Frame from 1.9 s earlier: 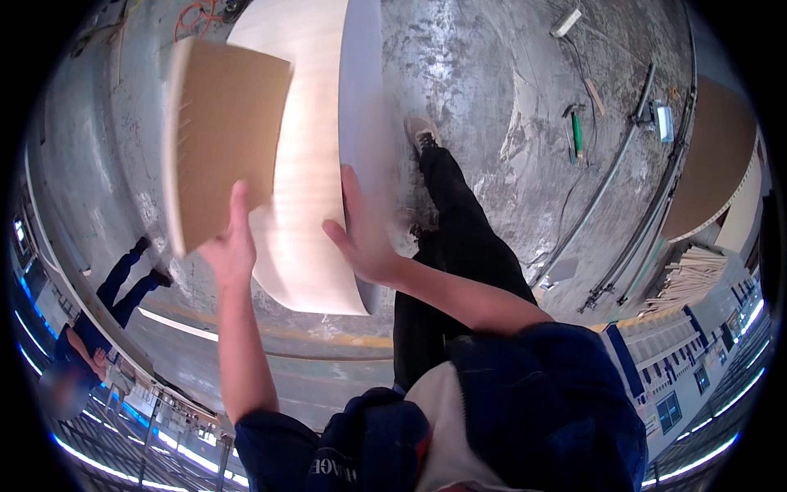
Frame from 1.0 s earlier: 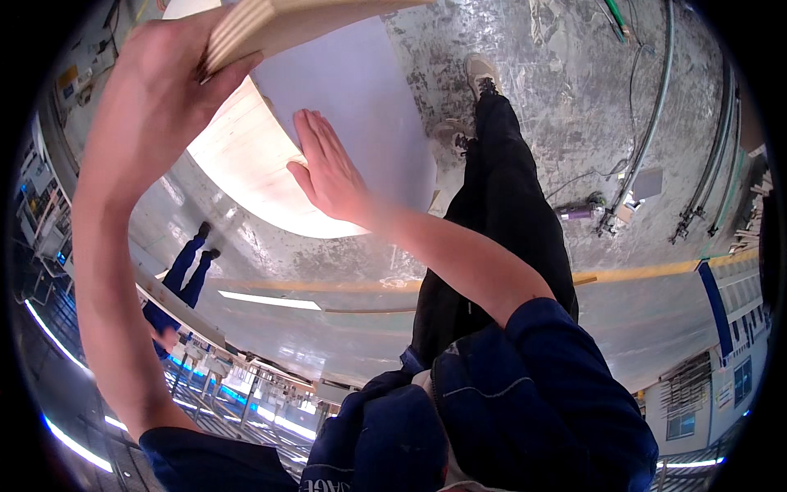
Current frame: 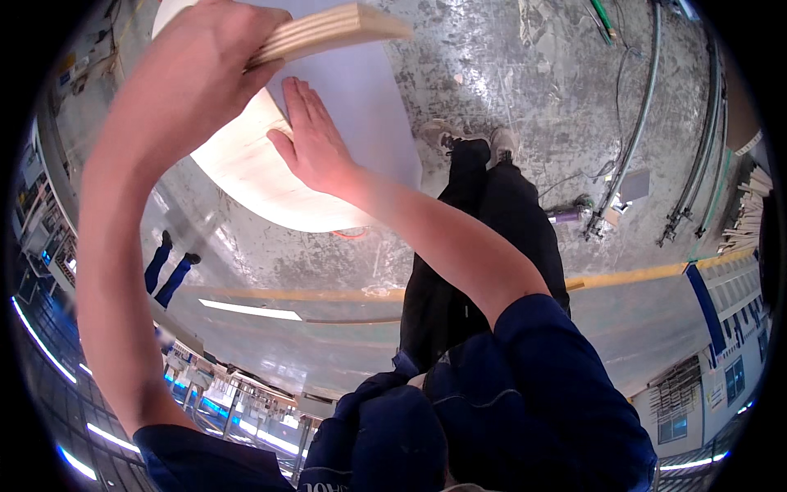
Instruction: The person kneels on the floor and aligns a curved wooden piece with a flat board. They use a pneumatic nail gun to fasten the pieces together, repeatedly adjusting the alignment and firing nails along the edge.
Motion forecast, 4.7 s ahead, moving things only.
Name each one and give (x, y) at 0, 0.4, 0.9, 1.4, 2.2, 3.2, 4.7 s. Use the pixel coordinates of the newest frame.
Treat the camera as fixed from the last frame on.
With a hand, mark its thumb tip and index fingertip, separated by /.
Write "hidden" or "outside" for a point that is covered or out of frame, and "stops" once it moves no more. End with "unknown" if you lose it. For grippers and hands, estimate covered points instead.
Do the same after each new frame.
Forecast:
small square wooden board: (326, 30) (158, 121) (239, 196) (297, 230) (393, 222) (390, 213) (390, 213)
curved plywood sheet: (252, 166) (270, 171) (326, 197) (367, 221) (368, 190) (383, 146) (361, 198)
left hand: (270, 55)/(272, 30) (187, 153)/(166, 134) (271, 195)/(244, 195) (324, 220)/(306, 213) (390, 238)/(388, 233) (375, 190)/(361, 187) (342, 217)/(319, 220)
right hand: (272, 134)/(293, 82) (336, 190)/(336, 155) (349, 196)/(347, 166) (375, 200)/(375, 170) (410, 193)/(407, 162) (423, 179)/(420, 167) (405, 203)/(396, 178)

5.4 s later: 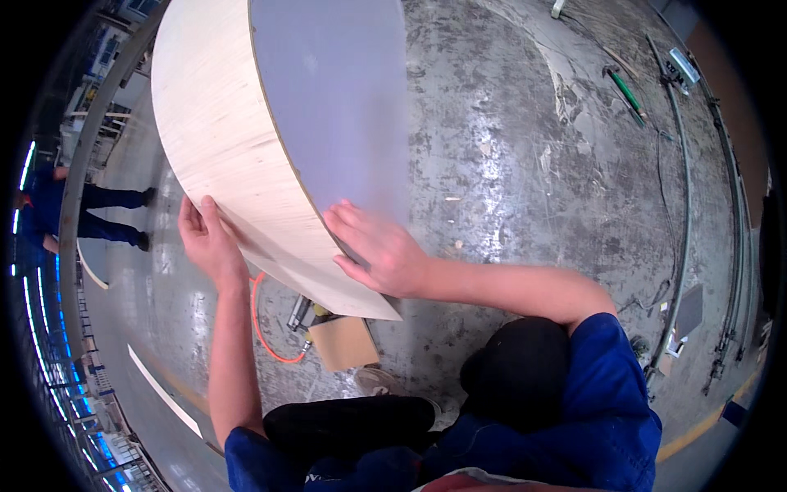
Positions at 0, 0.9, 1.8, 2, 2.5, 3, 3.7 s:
curved plywood sheet: (228, 154) (212, 131) (200, 105) (199, 94) (200, 83) (197, 105) (182, 107)
left hand: (203, 199)/(188, 195) (186, 178)/(176, 175) (154, 103)/(155, 109) (155, 103)/(153, 108) (154, 107)/(151, 108) (163, 131)/(157, 129) (166, 169)/(170, 162)
right hand: (341, 258)/(327, 210) (300, 225)/(295, 153) (280, 206)/(273, 126) (275, 197)/(268, 116) (282, 200)/(270, 123) (285, 213)/(273, 136) (287, 233)/(277, 163)

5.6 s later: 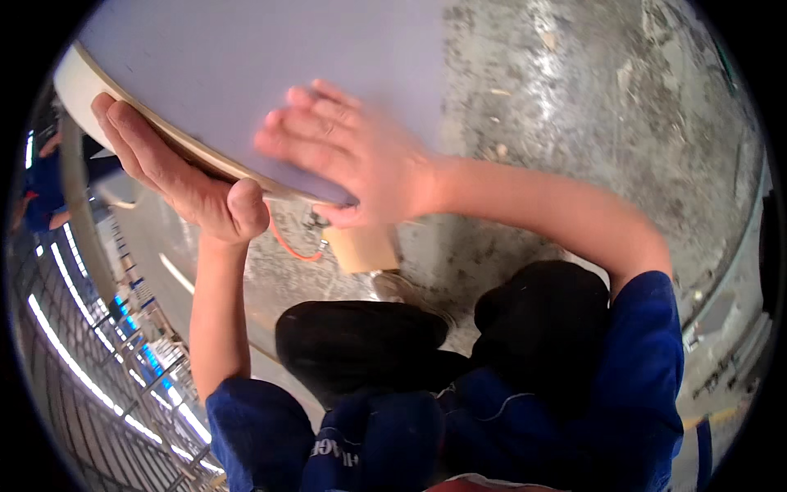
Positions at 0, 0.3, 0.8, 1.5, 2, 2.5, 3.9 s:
curved plywood sheet: (92, 86) (237, 131) (297, 120) (301, 124) (291, 118) (292, 118) (253, 185)
left hand: (263, 165)/(108, 105) (367, 191)/(296, 164) (391, 179)/(366, 170) (356, 175)/(331, 169) (357, 175)/(339, 169) (355, 172)/(338, 168) (344, 175)/(335, 175)
right hand: (312, 204)/(255, 134) (409, 197)/(408, 123) (433, 183)/(437, 172) (432, 183)/(435, 178) stops

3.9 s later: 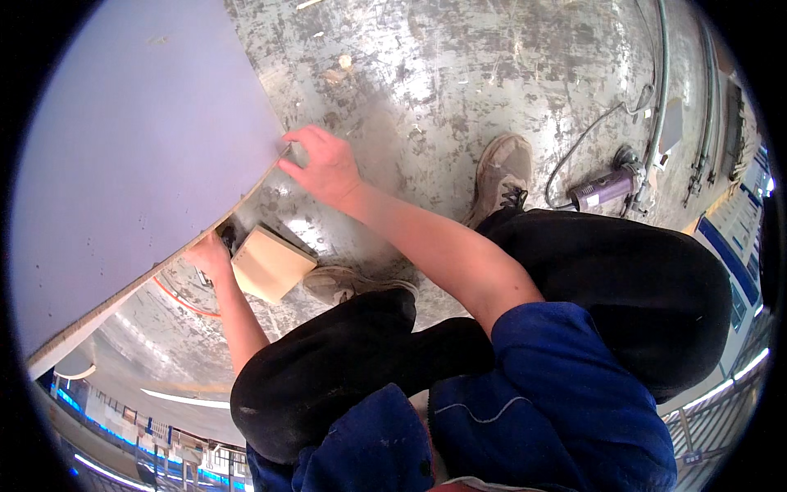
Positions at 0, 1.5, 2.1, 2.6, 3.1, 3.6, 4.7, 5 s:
left hand: (204, 213)/(198, 219) (68, 364)/(55, 384) unknown
right hand: (283, 162)/(288, 142) (292, 156)/(296, 150) (285, 164)/(291, 159) (290, 169)/(295, 164) (292, 164)/(298, 158) (294, 167)/(296, 156) unknown

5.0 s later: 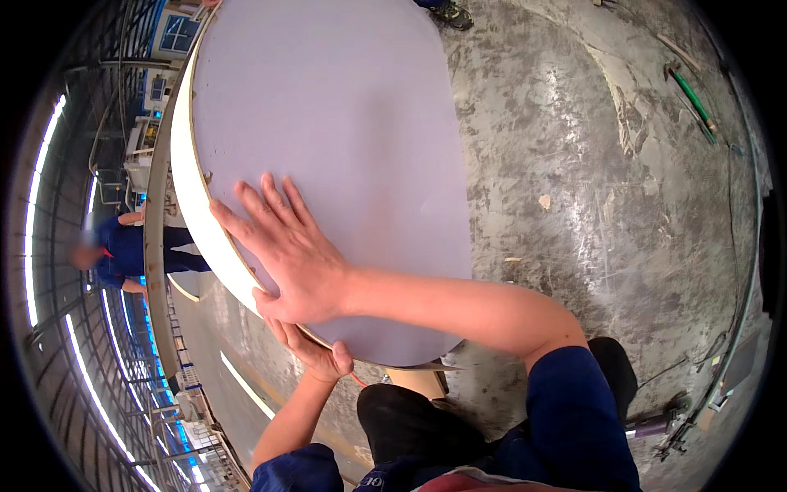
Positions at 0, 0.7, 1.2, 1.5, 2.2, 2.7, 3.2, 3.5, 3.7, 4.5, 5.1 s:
yellow pneumatic nail gun: (381, 356) (381, 356) (381, 356) (381, 356) (381, 356) (381, 356) (381, 356) (381, 356) (381, 356) (346, 353) (160, 361)
curved plywood sheet: (199, 209) (192, 197) (190, 225) (192, 227) (217, 255) (248, 274) (339, 360) (344, 317) (349, 296) (288, 293) (241, 254)
orange air hose: (358, 380) (358, 380) (358, 380) (358, 380) (358, 380) (358, 380) (358, 380) (358, 380) (358, 380) (296, 342) (284, 474)
left hand: (342, 342)/(274, 314) (176, 57)/(175, 47) outside outside (188, 106)/(189, 69) (233, 252)/(217, 207) (312, 308)/(261, 270) (304, 344)/(287, 332) (380, 363)/(378, 360) (353, 361)/(344, 355) (165, 342)/(178, 361)
right hand: (258, 289)/(218, 199) (258, 294)/(224, 217) (261, 297)/(224, 223) (258, 302)/(219, 229) (266, 286)/(241, 205) (269, 282)/(246, 195) (268, 236)/(239, 162) (249, 244)/(222, 180) (252, 240)/(223, 185) (275, 244)/(251, 151) (275, 257)/(251, 174)

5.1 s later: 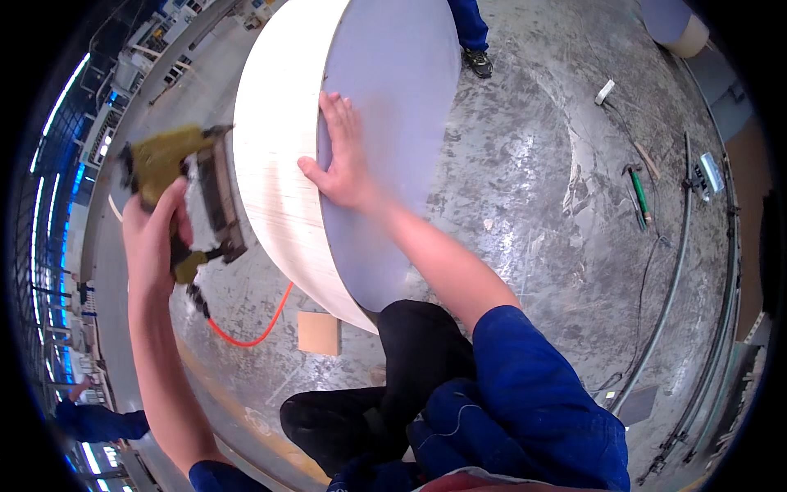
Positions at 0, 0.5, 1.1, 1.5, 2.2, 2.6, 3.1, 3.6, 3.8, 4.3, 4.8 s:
yellow pneumatic nail gun: (187, 184) (259, 94) (270, 84) (267, 83) (228, 150) (250, 233) (266, 246) (255, 254) (245, 301) (284, 323) (305, 325)
curved plywood sheet: (280, 148) (280, 204) (279, 202) (278, 203) (290, 178) (293, 200) (277, 166) (276, 171) (295, 233) (327, 265) (306, 254)
orange air hose: (261, 337) (248, 304) (248, 298) (244, 298) (258, 329) (293, 363) (300, 360) (296, 367) (280, 380) (311, 375) (329, 368)
left hand: (182, 181)/(179, 208) (261, 78)/(245, 98) (270, 70)/(254, 89) (271, 70)/(251, 91) (237, 136)/(227, 164) (257, 224)/(249, 247) (270, 247)/(269, 255) (267, 259)/(267, 271) (260, 299)/(259, 306) (295, 322)/(290, 318) (310, 322)/(308, 320)
right hand: (303, 164)/(328, 97) (294, 161)/(320, 96) (294, 162)/(319, 95) (293, 163)/(318, 97) (296, 162)/(326, 95) (302, 204)/(330, 136) (301, 210)/(326, 141) (300, 210)/(328, 140) (313, 199)/(339, 137) (338, 266)/(359, 204) (346, 289)/(353, 259)

